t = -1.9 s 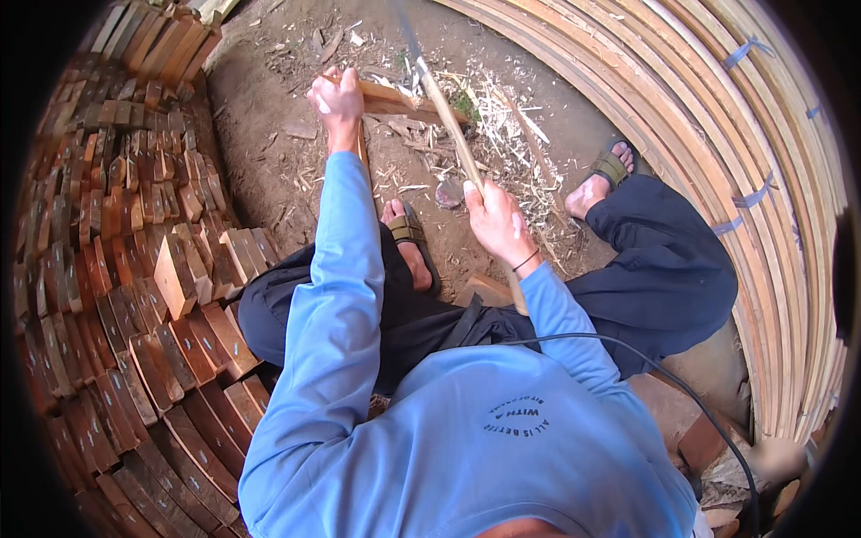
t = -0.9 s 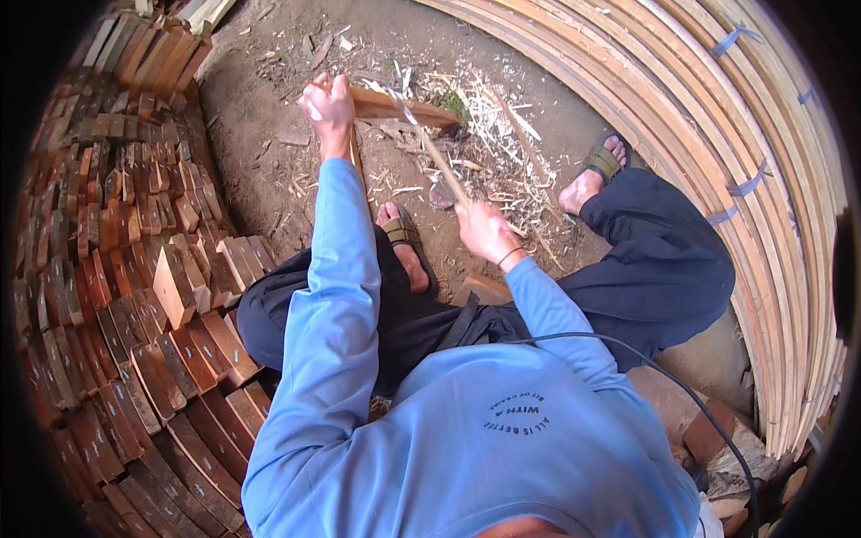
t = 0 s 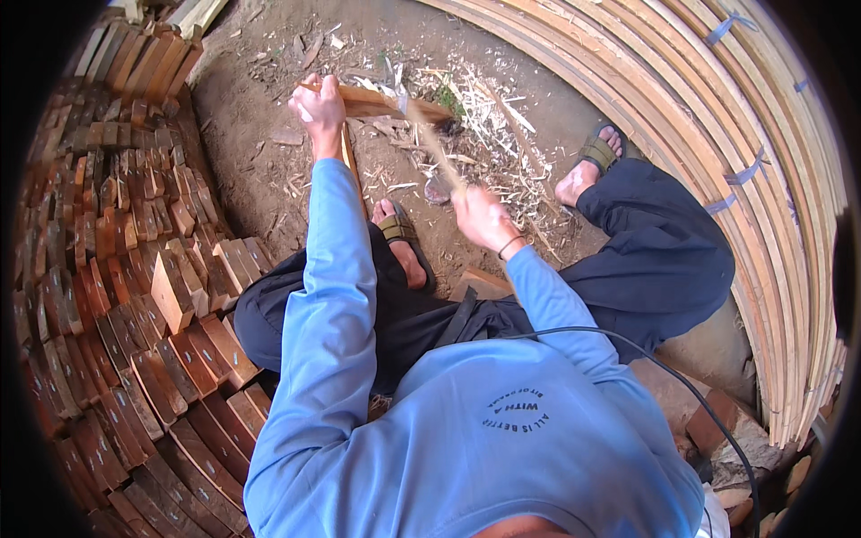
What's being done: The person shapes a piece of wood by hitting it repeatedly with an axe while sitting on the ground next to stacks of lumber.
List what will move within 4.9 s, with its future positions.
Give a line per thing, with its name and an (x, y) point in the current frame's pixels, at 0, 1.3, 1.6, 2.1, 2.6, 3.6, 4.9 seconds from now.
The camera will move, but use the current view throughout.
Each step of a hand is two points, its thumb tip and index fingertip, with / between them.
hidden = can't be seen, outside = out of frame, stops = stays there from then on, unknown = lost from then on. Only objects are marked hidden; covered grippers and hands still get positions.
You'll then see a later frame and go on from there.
long wooden-handled chopping blade: (437, 151) (435, 160) (434, 159) (437, 148) (439, 127) (433, 166) (662, 8)
partly hewn brown piece of wood: (377, 104) (373, 107) (376, 107) (377, 105) (370, 105) (378, 104) (423, 42)
left hand: (323, 78)/(319, 92) (321, 84)/(320, 92) (315, 84)/(313, 93) (323, 83)/(322, 93) (323, 82)/(322, 92) (323, 79)/(323, 90) outside
right hand: (457, 186)/(466, 202) (451, 196)/(463, 207) (450, 200)/(456, 205) (453, 193)/(462, 202) (454, 189)/(463, 203) (450, 203)/(458, 206) (657, 51)/(662, 68)

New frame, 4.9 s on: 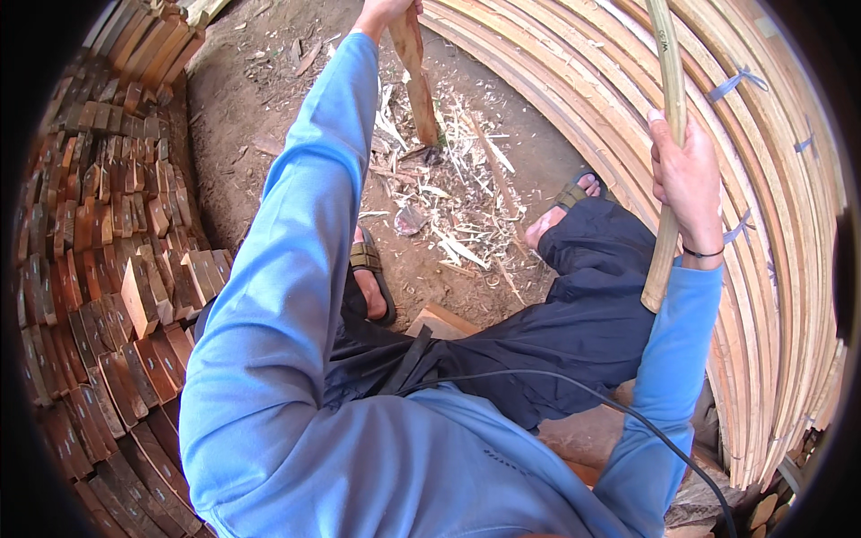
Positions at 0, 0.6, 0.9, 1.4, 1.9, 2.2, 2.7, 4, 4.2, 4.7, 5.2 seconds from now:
long wooden-handled chopping blade: (670, 67) (671, 58) (674, 56) (678, 50) (674, 51) (675, 52) (671, 50) (87, 289) (54, 402) (410, 131) (444, 173)
partly hewn brown piece of wood: (414, 70) (407, 67) (395, 67) (408, 68) (406, 71) (406, 69) (402, 72) (393, 105) (362, 113) (352, 114) (365, 112)
left hand: outside/(419, 2) outside outside outside outside outside outside (363, 44)/(356, 50) (320, 61)/(323, 69) (307, 65)/(309, 72) (326, 60)/(329, 71)
right hand: (654, 115)/(656, 133) (655, 116)/(656, 127) (658, 117)/(659, 128) (663, 119)/(664, 134) (661, 120)/(663, 133) (661, 118)/(663, 133) (660, 118)/(662, 132) (194, 355)/(174, 288) (177, 429)/(144, 378) (412, 172)/(424, 144) (453, 225)/(451, 232)

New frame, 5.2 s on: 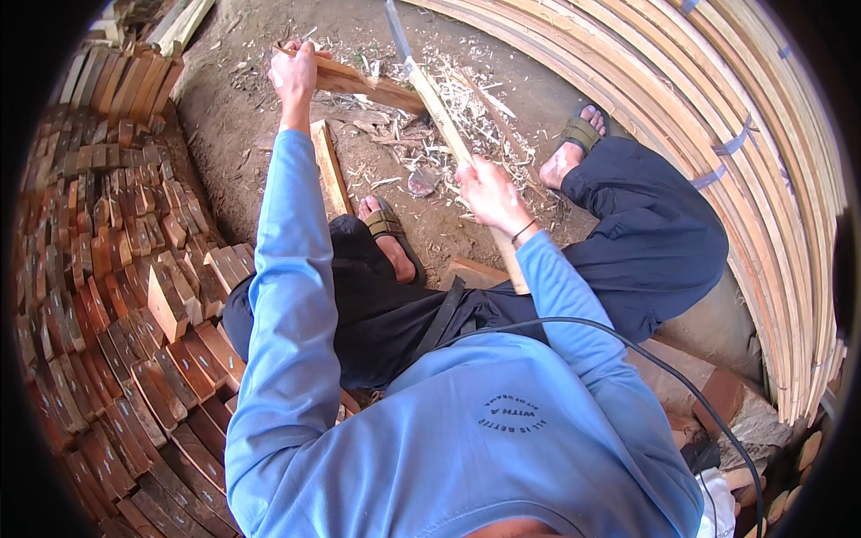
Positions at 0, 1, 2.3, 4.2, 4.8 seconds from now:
long wooden-handled chopping blade: (444, 121) (393, 134) (419, 141) outside outside
partly hewn brown piece of wood: (357, 83) (353, 84) (361, 83) (400, 80) (395, 83)
right hand: (463, 168)/(463, 177) (410, 183)/(418, 181) (436, 184)/(439, 186) (393, 24)/(406, 21) (385, 34)/(402, 22)

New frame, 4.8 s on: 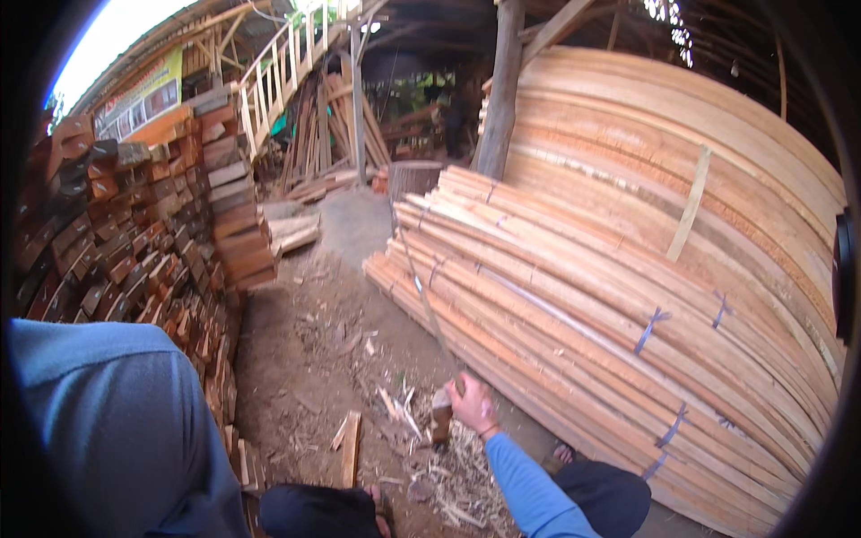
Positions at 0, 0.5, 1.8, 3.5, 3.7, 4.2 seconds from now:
long wooden-handled chopping blade: (437, 334) (427, 324) (432, 351) (451, 341) (479, 359) (446, 451)
partly hewn brown piece of wood: (441, 418) (441, 424) (439, 422) (436, 409) (420, 403) (403, 404)
left hand: (347, 458)/(363, 446) (379, 431)/(399, 421) (234, 455)/(253, 453) (437, 388)/(427, 374) (417, 369)/(408, 368) (381, 366)/(377, 370)
right hand: (448, 384)/(458, 378) (439, 384)/(448, 378) (439, 389)/(449, 385) (448, 376)/(444, 373) (474, 399)/(468, 405) (458, 488)/(454, 497)

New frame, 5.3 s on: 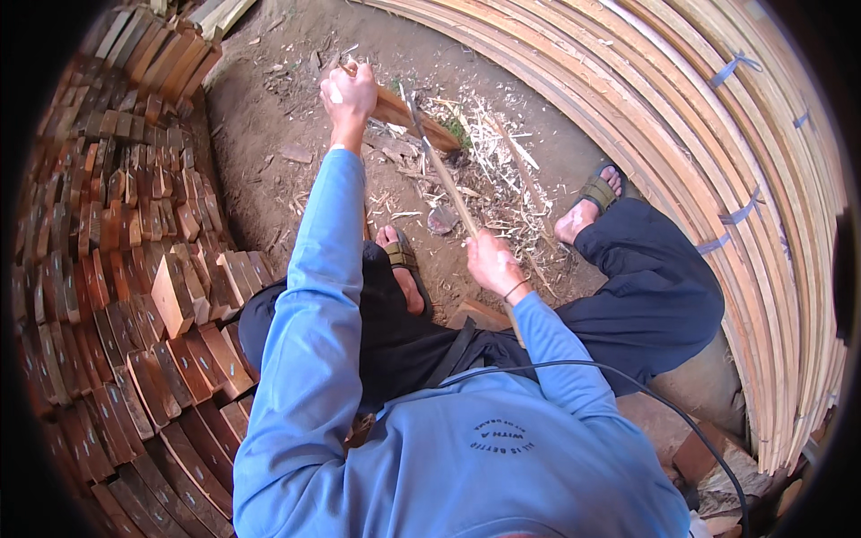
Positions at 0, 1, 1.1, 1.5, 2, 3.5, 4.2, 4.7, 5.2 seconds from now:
long wooden-handled chopping blade: (449, 188) (457, 172) (468, 155) (449, 179) (461, 171) (458, 177) (468, 153) (444, 180) (445, 183)
right hand: (470, 238)/(480, 243) (474, 226)/(482, 232) (474, 221)/(482, 228) (471, 234)/(480, 239) (477, 228)/(484, 232) (473, 226)/(484, 230) (473, 218)/(481, 220) (464, 226)/(473, 232) (467, 232)/(476, 235)

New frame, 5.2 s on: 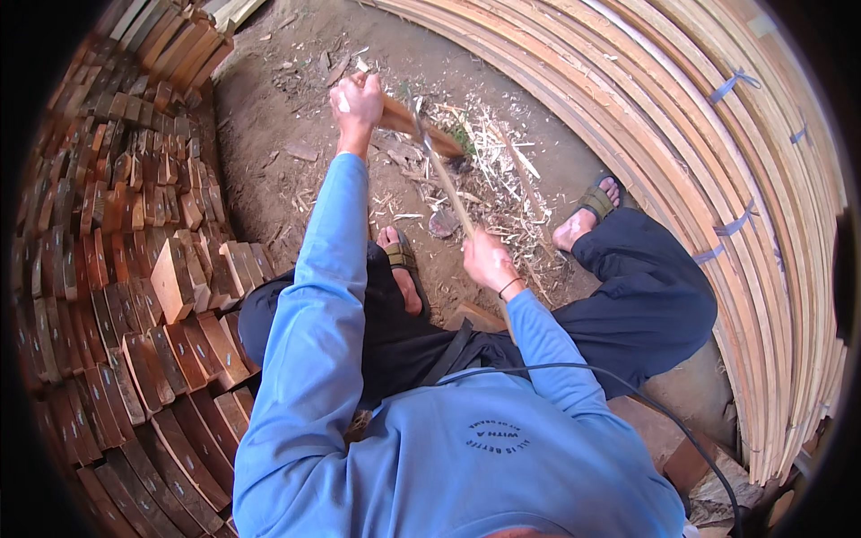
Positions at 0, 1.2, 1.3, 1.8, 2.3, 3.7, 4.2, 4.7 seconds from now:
long wooden-handled chopping blade: (448, 186) (450, 185) (451, 174) (463, 157) (455, 177) (459, 174) (447, 185) (470, 161)

